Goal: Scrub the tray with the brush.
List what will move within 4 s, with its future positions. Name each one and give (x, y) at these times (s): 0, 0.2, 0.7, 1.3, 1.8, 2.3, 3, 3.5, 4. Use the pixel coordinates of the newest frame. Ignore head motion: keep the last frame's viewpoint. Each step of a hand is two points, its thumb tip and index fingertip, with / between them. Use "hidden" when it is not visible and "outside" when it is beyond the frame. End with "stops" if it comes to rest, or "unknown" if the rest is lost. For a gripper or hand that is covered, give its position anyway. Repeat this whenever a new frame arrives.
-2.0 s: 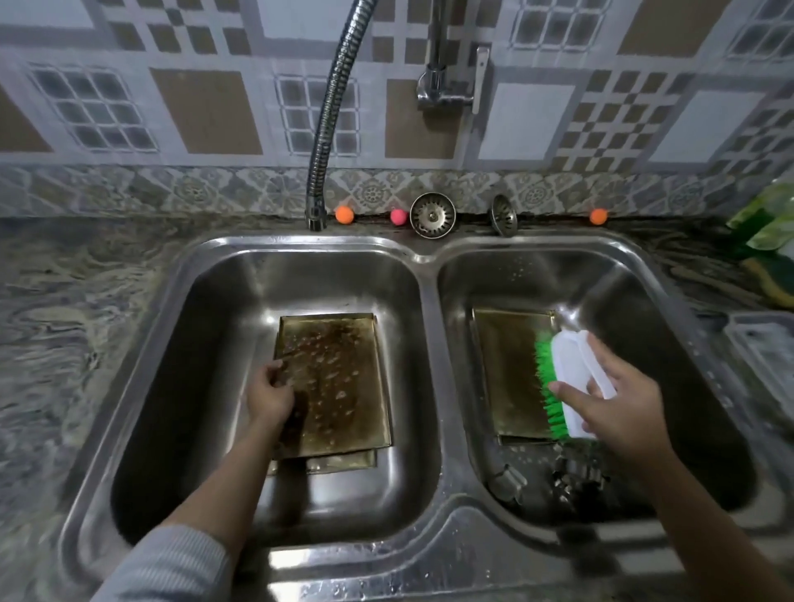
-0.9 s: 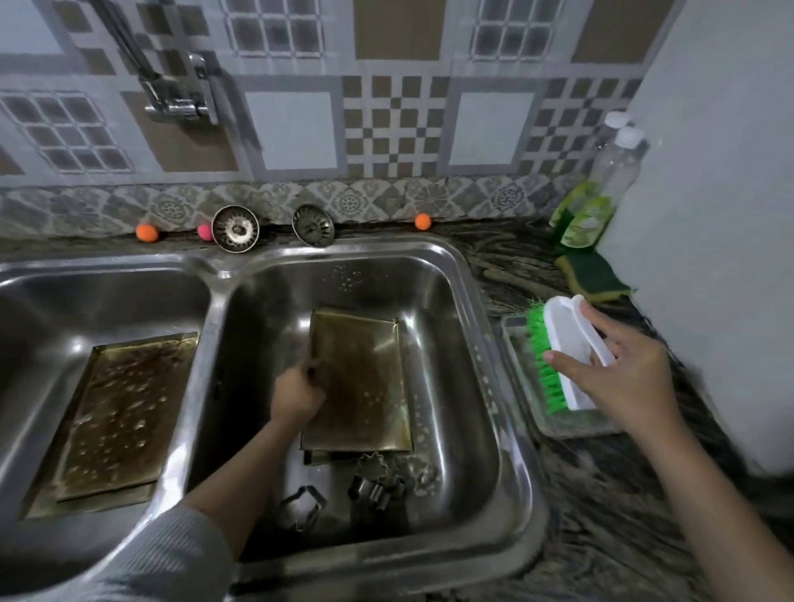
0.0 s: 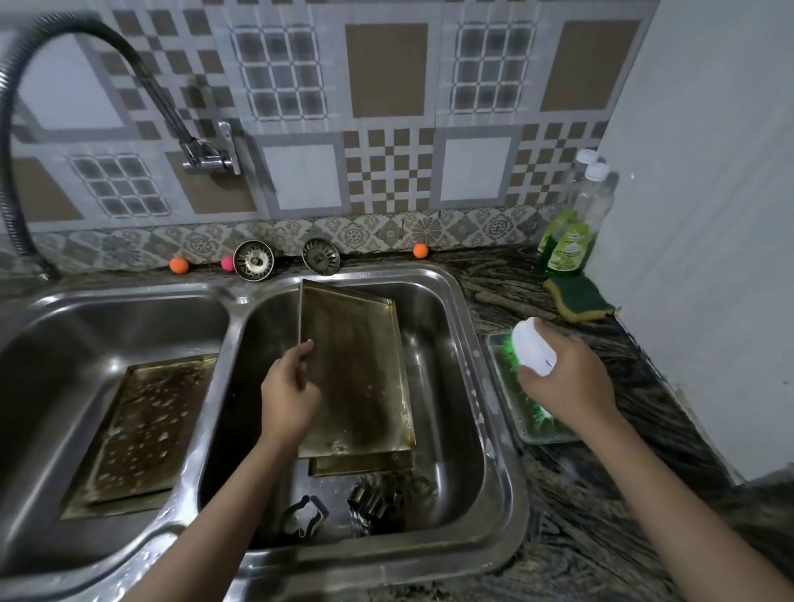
white scrub brush with green bristles: (531, 357) (480, 339) (284, 361) (341, 331) (322, 348) (349, 311) (339, 357) (373, 308) (366, 317)
golden metal baking tray: (354, 372) (354, 376) (324, 385) (340, 399) (327, 376) (345, 384) (286, 344) (317, 341) (334, 340)
left hand: (303, 386)/(309, 344) (299, 384)/(305, 342) (253, 374)/(258, 344) (269, 370)/(278, 342) (260, 358)/(262, 330) (271, 360)/(278, 332) (210, 344)/(211, 317) (235, 339)/(236, 316) (348, 384)/(333, 324)
right hand: (521, 367)/(537, 319) (470, 351)/(490, 296) (269, 374)/(290, 315) (325, 334)/(355, 291) (310, 363)/(333, 303) (332, 312)/(363, 268) (325, 367)/(346, 307) (344, 341)/(338, 302) (338, 345)/(336, 313)

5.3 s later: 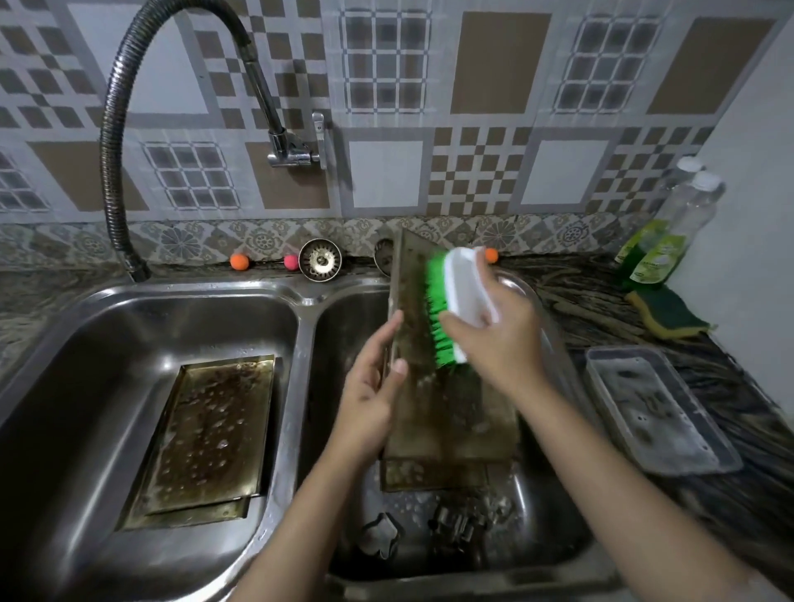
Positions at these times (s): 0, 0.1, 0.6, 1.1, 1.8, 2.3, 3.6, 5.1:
white scrub brush with green bristles: (457, 302) (414, 355) (445, 360) (472, 303) (501, 314) (457, 333) (441, 395) (632, 386)
golden metal baking tray: (444, 372) (425, 312) (404, 350) (422, 339) (414, 380) (360, 399) (225, 417) (225, 417)
golden metal baking tray: (437, 474) (437, 474) (437, 474) (437, 474) (437, 474) (437, 474) (437, 474) (546, 410)
left hand: (413, 360)/(406, 315) (385, 340)/(373, 298) (375, 358)/(371, 314) (429, 399)/(407, 324) (355, 380)/(354, 357) (280, 396)/(290, 360) (287, 341)/(290, 325) (416, 406)/(404, 359)
right hand: (440, 317)/(484, 248) (405, 377)/(437, 292) (433, 378)/(460, 308) (414, 326)/(422, 290) (457, 335)/(460, 313) (428, 336)/(431, 318) (425, 401)/(453, 351) (631, 401)/(632, 353)

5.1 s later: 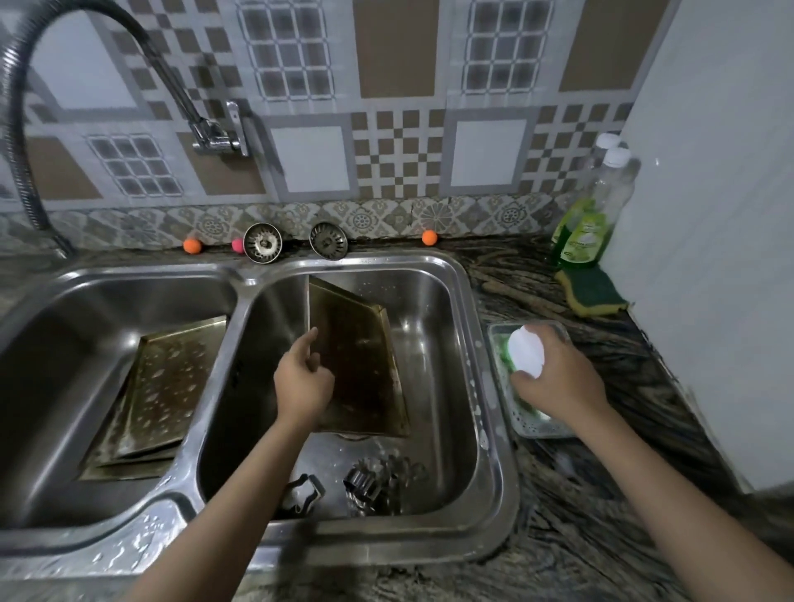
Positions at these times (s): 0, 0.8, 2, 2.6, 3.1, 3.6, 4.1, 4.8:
white scrub brush with green bristles: (522, 356) (336, 341) (290, 324) (300, 334) (375, 321) (382, 325) (381, 312) (369, 336)
golden metal baking tray: (355, 362) (310, 356) (314, 333) (317, 342) (302, 334) (267, 315) (294, 325) (328, 337)
left hand: (318, 373)/(312, 331) (272, 361)/(274, 329) (275, 347)/(277, 315) (275, 353)/(282, 321) (269, 334)/(273, 304) (220, 327)/(220, 300) (247, 336)/(244, 311) (348, 330)/(336, 299)
right hand: (518, 370)/(526, 325) (330, 361)/(337, 289) (282, 347)/(299, 278) (293, 354)/(309, 281) (360, 330)/(390, 272) (373, 339)/(385, 278) (352, 347)/(360, 295) (369, 328)/(357, 297)

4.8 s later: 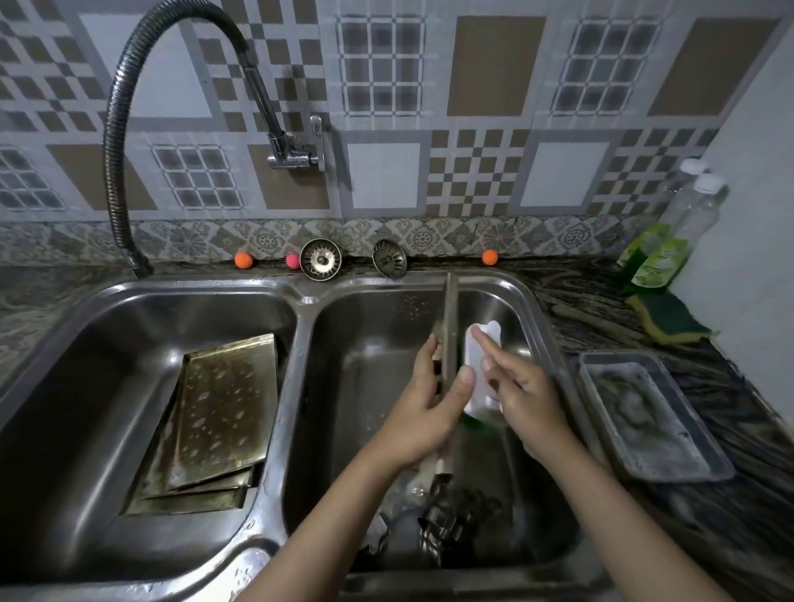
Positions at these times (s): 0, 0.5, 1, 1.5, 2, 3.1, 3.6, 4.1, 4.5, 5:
white scrub brush with green bristles: (481, 370) (467, 357) (444, 330) (456, 330) (434, 409) (450, 364) (514, 353) (378, 353) (313, 376) (355, 404)
golden metal baking tray: (448, 372) (460, 411) (455, 411) (457, 411) (385, 362) (403, 398) (400, 440) (265, 421) (210, 390) (236, 401)
left hand: (478, 367)/(439, 328) (426, 403)/(424, 350) (416, 396)/(423, 351) (420, 402)/(426, 353) (363, 369)/(352, 322) (401, 469)/(370, 380) (334, 448)/(342, 416) (180, 445)/(190, 405) (152, 416)/(149, 389) (187, 419)/(183, 393)
right hand: (477, 361)/(469, 328) (447, 369)/(483, 303) (432, 342)/(462, 279) (442, 337)/(474, 284) (425, 432)/(455, 360) (382, 388)/(396, 352) (461, 376)/(469, 337) (354, 348)/(359, 331) (308, 372)/(306, 355) (354, 400)/(349, 386)

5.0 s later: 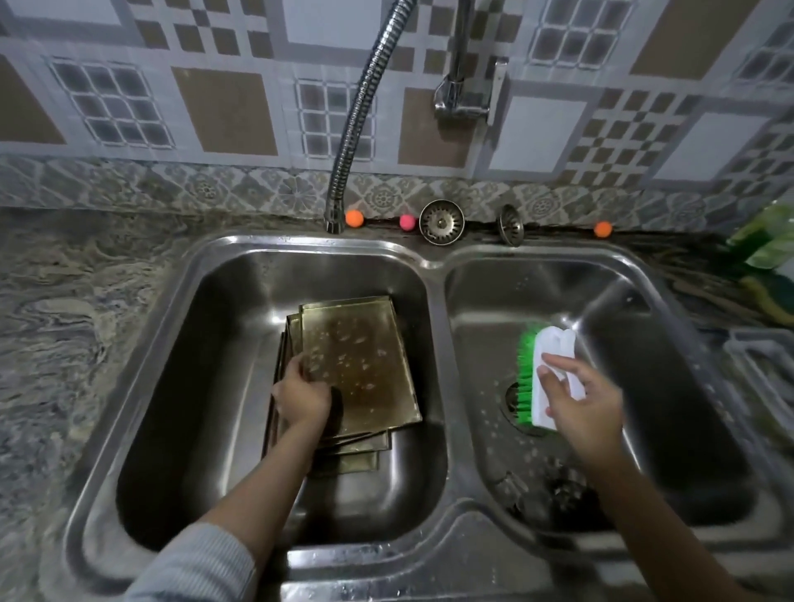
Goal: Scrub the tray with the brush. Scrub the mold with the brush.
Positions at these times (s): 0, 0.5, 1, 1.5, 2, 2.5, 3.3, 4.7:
white scrub brush with green bristles: (546, 375) (632, 372) outside (785, 374) outside (690, 376) (650, 389) (674, 403)
small metal cookie-cutter mold: (510, 490) (510, 490) (518, 490) (566, 424) (615, 390) (663, 406) (613, 401) (620, 406)
left hand: (317, 383)/(305, 356) (450, 327)/(444, 309) (542, 496)/(526, 450) (587, 429)/(582, 416) (624, 383)/(622, 365) (684, 399)/(669, 371) (619, 399)/(613, 378) (654, 397)/(602, 375)
right hand: (540, 371)/(541, 356) (610, 375)/(645, 322) outside (770, 382)/(783, 336) outside (690, 366)/(685, 325) (649, 371)/(647, 346) (681, 396)/(645, 356)

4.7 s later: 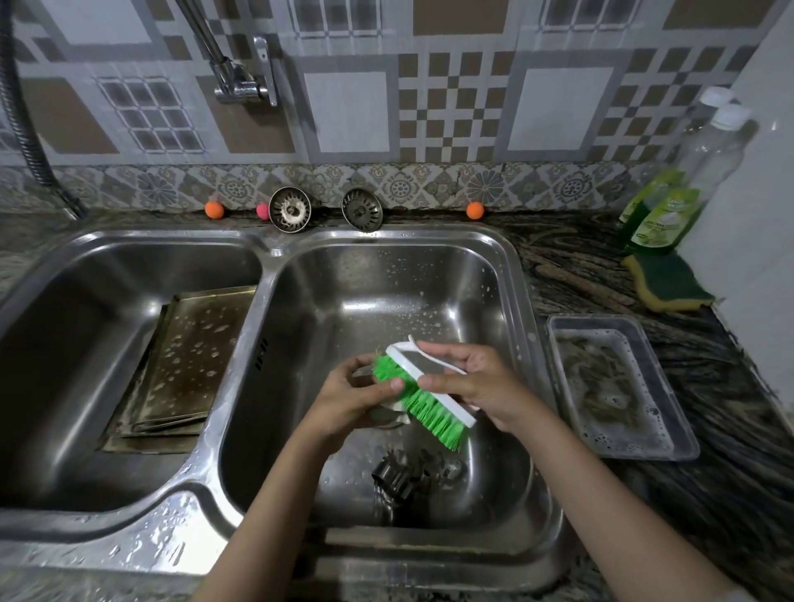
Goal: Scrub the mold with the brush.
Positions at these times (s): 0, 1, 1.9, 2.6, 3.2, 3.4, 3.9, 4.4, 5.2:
white scrub brush with green bristles: (424, 392) (428, 379) (419, 392) (357, 415) (454, 403) (472, 409) (536, 376) (596, 374) (438, 376)
small metal cookie-cutter mold: (387, 395) (397, 396) (245, 377) (157, 455) (165, 471) stops
small fluted metal cookie-cutter mold: (393, 475) (393, 475) (393, 475) (393, 475) (393, 475) (396, 487) (387, 435) (416, 398) (407, 391)
left hand: (410, 386)/(390, 363) (403, 390)/(410, 373) (241, 381)/(248, 351) (148, 473)/(157, 437) (392, 466)/(388, 416) (418, 493)/(406, 450) (402, 433)/(382, 433) (415, 374)/(410, 366) (401, 369)/(413, 350)
right hand: (420, 385)/(413, 342) (419, 358)/(442, 332) (410, 373)/(432, 347) (344, 398)/(370, 363) (444, 386)/(470, 354) (462, 394)/(488, 362) (530, 364)/(561, 325) (575, 366)/(607, 336) (426, 364)/(451, 324)

